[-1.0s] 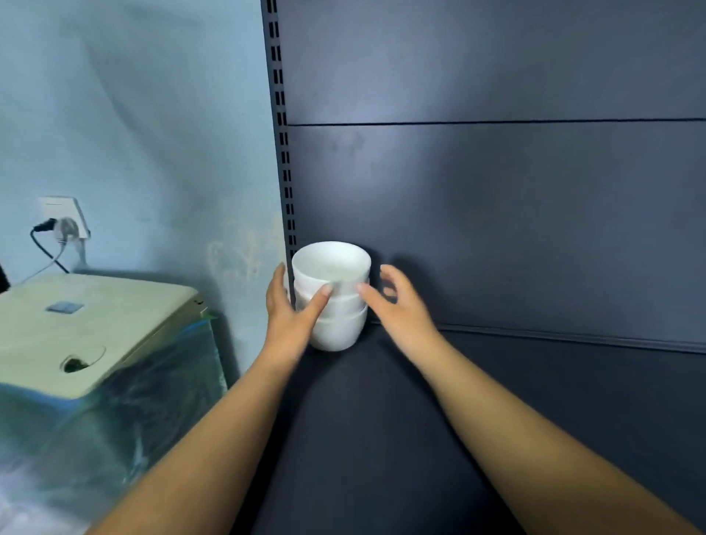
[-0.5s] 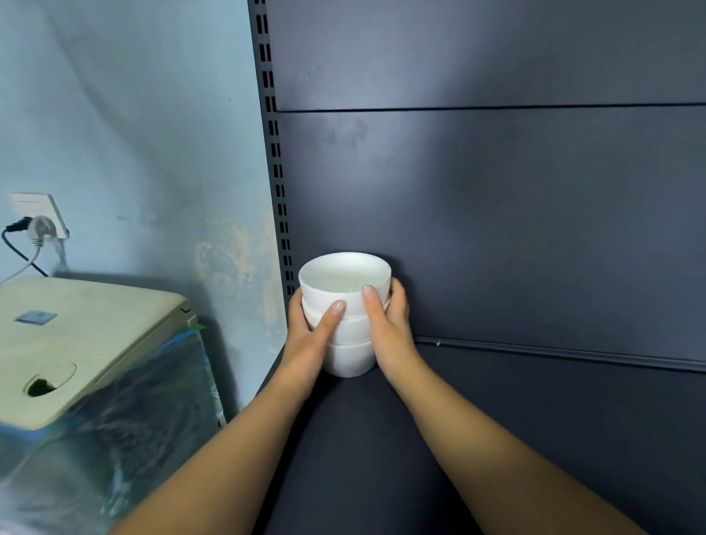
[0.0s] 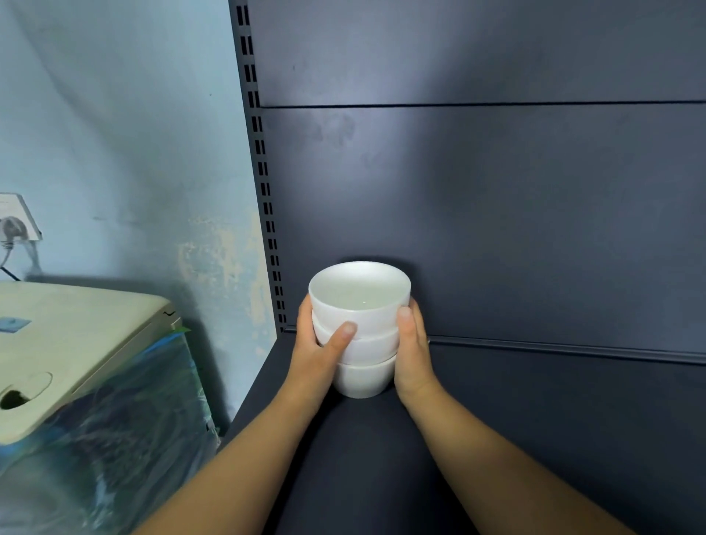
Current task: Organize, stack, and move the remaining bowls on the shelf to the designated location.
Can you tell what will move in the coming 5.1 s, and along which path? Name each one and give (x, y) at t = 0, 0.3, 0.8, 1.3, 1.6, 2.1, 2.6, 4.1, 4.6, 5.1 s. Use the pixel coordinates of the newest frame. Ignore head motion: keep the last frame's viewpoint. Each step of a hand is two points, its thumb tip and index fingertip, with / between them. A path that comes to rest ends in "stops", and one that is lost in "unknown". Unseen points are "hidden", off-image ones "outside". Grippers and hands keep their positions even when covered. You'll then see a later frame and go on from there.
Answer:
stack of three white bowls: (360, 328) (363, 335) outside hidden hidden hidden hidden hidden hidden hidden

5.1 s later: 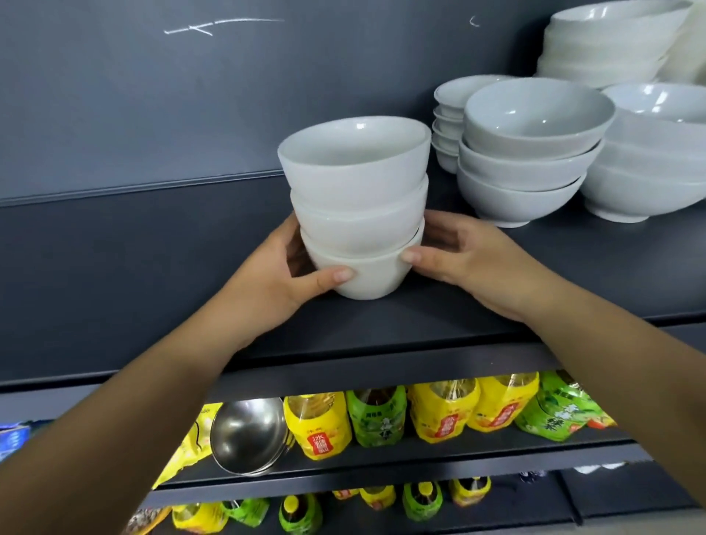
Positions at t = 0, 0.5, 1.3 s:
stack of three white bowls: (357, 206) (368, 148) (381, 123)
left hand: (358, 274)/(342, 214) (359, 191)/(355, 160) (382, 158)/(368, 134)
right hand: (388, 261)/(384, 220) (379, 175)/(386, 168) (389, 147)/(394, 142)

